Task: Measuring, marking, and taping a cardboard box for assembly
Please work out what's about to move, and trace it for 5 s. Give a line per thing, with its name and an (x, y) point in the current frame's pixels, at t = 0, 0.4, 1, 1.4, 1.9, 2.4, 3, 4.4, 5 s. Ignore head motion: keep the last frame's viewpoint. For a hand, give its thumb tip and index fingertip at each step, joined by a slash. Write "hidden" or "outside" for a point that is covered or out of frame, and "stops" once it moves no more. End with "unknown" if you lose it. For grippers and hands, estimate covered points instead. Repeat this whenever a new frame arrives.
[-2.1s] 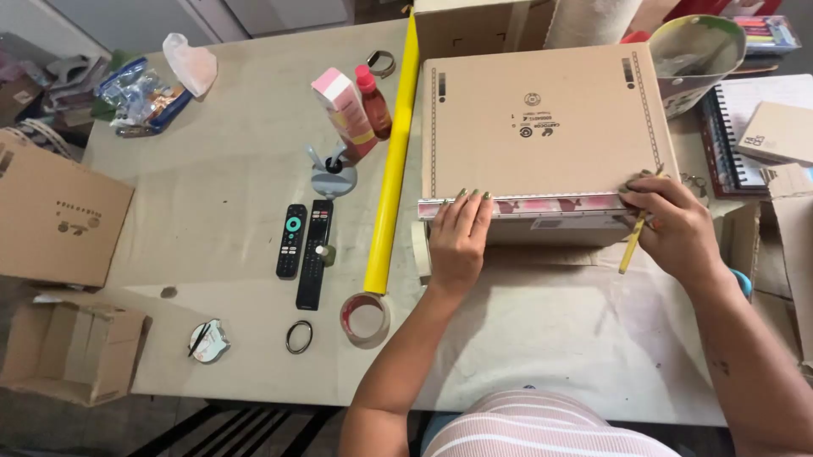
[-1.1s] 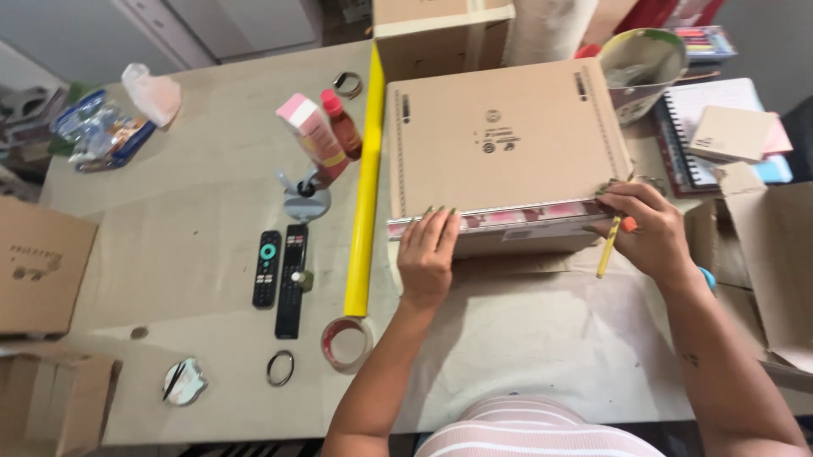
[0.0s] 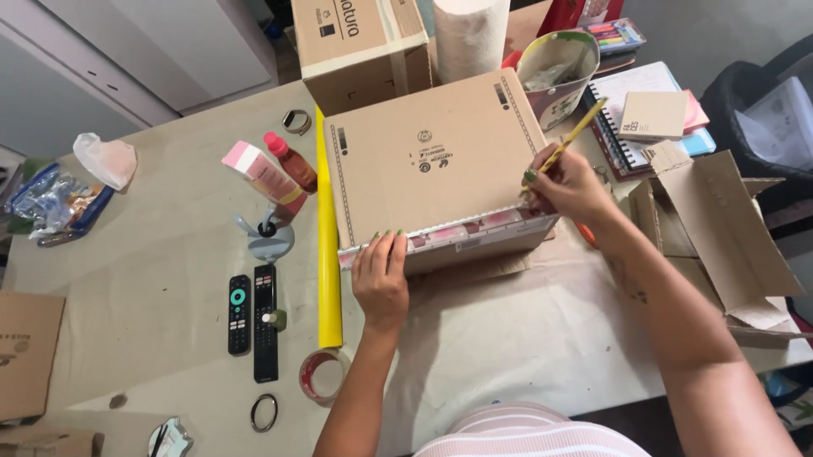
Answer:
pink patterned ruler: (447, 235) (447, 232) (447, 231) (447, 230) (471, 180) (492, 154) stops
yellow pencil: (565, 143) (557, 154) (556, 154) (564, 144) (551, 286) (527, 276) (558, 260) (584, 97) (577, 94)
left hand: (398, 247)/(402, 236) (399, 246)/(406, 233) (398, 244)/(405, 231) (399, 245)/(406, 232) (435, 140)/(443, 140) (465, 113)/(474, 97) (496, 180)/(478, 110) (503, 177)/(479, 107) (503, 176)/(479, 105)
right hand: (527, 177)/(530, 171) (520, 189)/(528, 183) (514, 188)/(522, 184) (520, 183)/(523, 179) (524, 270)/(524, 260) (502, 268)/(500, 254) (527, 256)/(529, 235) (562, 84)/(560, 79) (554, 84)/(553, 78)

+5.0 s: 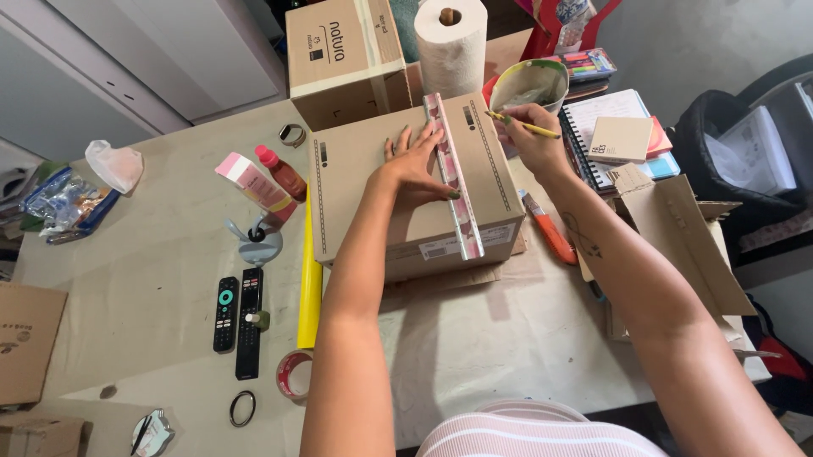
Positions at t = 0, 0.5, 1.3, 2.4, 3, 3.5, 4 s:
pink patterned ruler: (453, 176) (453, 176) (452, 176) (455, 176) (457, 179) (483, 158) (510, 170)
yellow pencil: (523, 124) (479, 113) (467, 107) (515, 226) (523, 225) (501, 158) (564, 246)
left hand: (459, 198)/(442, 131) (458, 197)/(442, 129) (458, 196)/(442, 130) (457, 199)/(442, 132) (358, 162)/(321, 131) (325, 222)/(304, 205) (343, 262)/(316, 223)
right hand: (502, 115)/(502, 110) (466, 108)/(464, 100) (452, 103)/(450, 97) (490, 241)/(488, 243) (466, 225)/(497, 201) (470, 188)/(513, 167) (511, 203)/(524, 207)

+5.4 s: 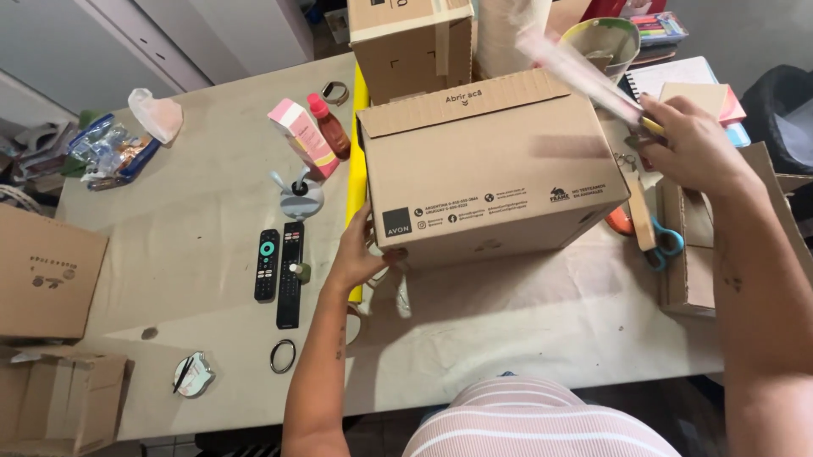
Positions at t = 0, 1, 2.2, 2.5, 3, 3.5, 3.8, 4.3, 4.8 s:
Avon cardboard box: (489, 171) (497, 182) (512, 224) (513, 230) (512, 227) (513, 222) (513, 222) (511, 221) (508, 229)
pink patterned ruler: (591, 83) (449, 104) (492, 154) (491, 165) (489, 164) (487, 158) stops
yellow pencil: (653, 127) (494, 83) (640, 129) (642, 138) (640, 134) (638, 126) stops
left hand: (405, 254)/(379, 197) (368, 124)/(350, 105) (361, 189)/(343, 172) (360, 203)/(348, 198) (357, 197)/(350, 189) (349, 195)/(348, 182) (350, 195)/(348, 181) (351, 195)/(328, 163) (476, 158)/(466, 137)
right hand: (646, 151)/(639, 102) (497, 109)/(489, 89) (609, 134)/(615, 104) (605, 145)/(621, 108) (602, 143)/(621, 107) (603, 136)/(618, 100) (603, 136)/(619, 99) (599, 136)/(613, 103) (599, 139)/(614, 105)

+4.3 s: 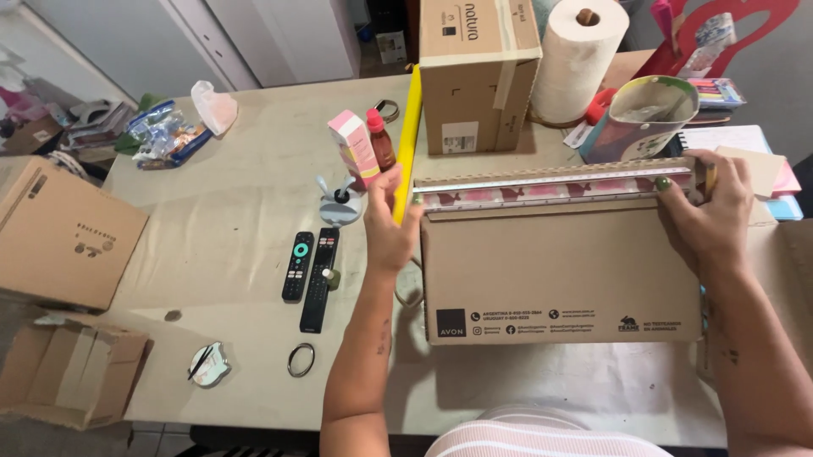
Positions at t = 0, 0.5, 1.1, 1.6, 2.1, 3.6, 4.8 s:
Avon cardboard box: (561, 254) (558, 262) (553, 254) (558, 257) (560, 253) (562, 255) (547, 194)
pink patterned ruler: (554, 190) (552, 188) (547, 188) (547, 188) (547, 187) (545, 188) (544, 237)
yellow pencil: (709, 182) (709, 180) outside (713, 122) (714, 120) (715, 121) (659, 269)
left hand: (420, 205)/(401, 172) (546, 187)/(536, 166) (538, 186)/(526, 176) (540, 187)/(526, 171) (542, 187)/(526, 170) (539, 187)/(526, 169) (500, 256)/(517, 238)
right hand: (668, 184)/(687, 154) (669, 186)/(689, 155) outside/(797, 143) (648, 140)/(680, 131) (650, 136)/(670, 141) (647, 137)/(669, 143) (638, 253)/(638, 226)

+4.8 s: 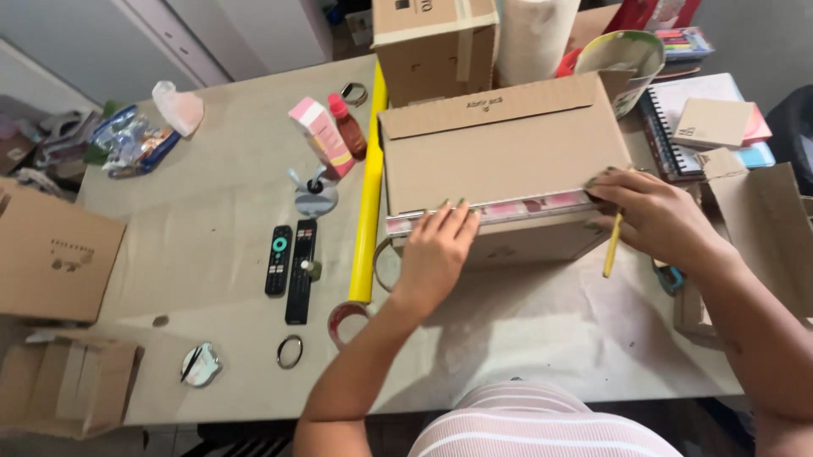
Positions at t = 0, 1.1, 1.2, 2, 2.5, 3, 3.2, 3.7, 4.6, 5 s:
pink patterned ruler: (502, 211) (505, 219) (503, 218) (514, 218) (513, 218) (513, 219) (512, 219) (511, 218) (510, 218) (505, 230)
yellow pencil: (615, 232) (619, 239) (622, 238) (647, 236) (646, 227) (712, 154) (661, 164) (647, 161) (647, 159) (660, 144)
left hand: (459, 234)/(475, 214) (464, 231)/(471, 225) (464, 231)/(471, 226) (465, 235)/(477, 221) (520, 232)/(528, 203) (513, 229)/(530, 207) (512, 229)/(531, 205) (508, 229)/(530, 204) (507, 229)/(532, 202) (500, 229)/(509, 219)
right hand: (595, 218)/(593, 191) (599, 213)/(596, 200) (601, 214)/(598, 200) (624, 218)/(628, 197) (620, 216)/(629, 196) (678, 139)/(645, 158) (604, 181)/(601, 173) (594, 193)/(600, 184) (591, 192)/(597, 186) (603, 167)/(611, 161)

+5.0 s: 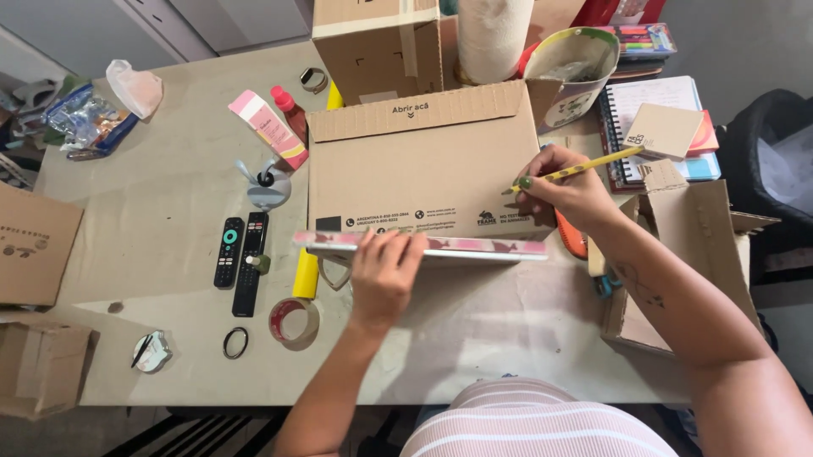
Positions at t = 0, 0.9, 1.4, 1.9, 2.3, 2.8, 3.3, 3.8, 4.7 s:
pink patterned ruler: (420, 246) (480, 143) (478, 153) (477, 163) stops
yellow pencil: (574, 169) (509, 274) (504, 292) (624, 238) (576, 191) (535, 167) (528, 171) (527, 170) (519, 168)
left hand: (416, 246)/(425, 235) (490, 178)/(476, 122) (482, 193)/(478, 126) stops
right hand: (519, 187)/(529, 182) (488, 258)/(481, 244) (492, 270)/(481, 263) (616, 214)/(575, 187) (542, 182)/(544, 166) (516, 194)/(521, 185) (510, 196)/(515, 188) (509, 196)/(515, 186) (506, 194)/(511, 181)

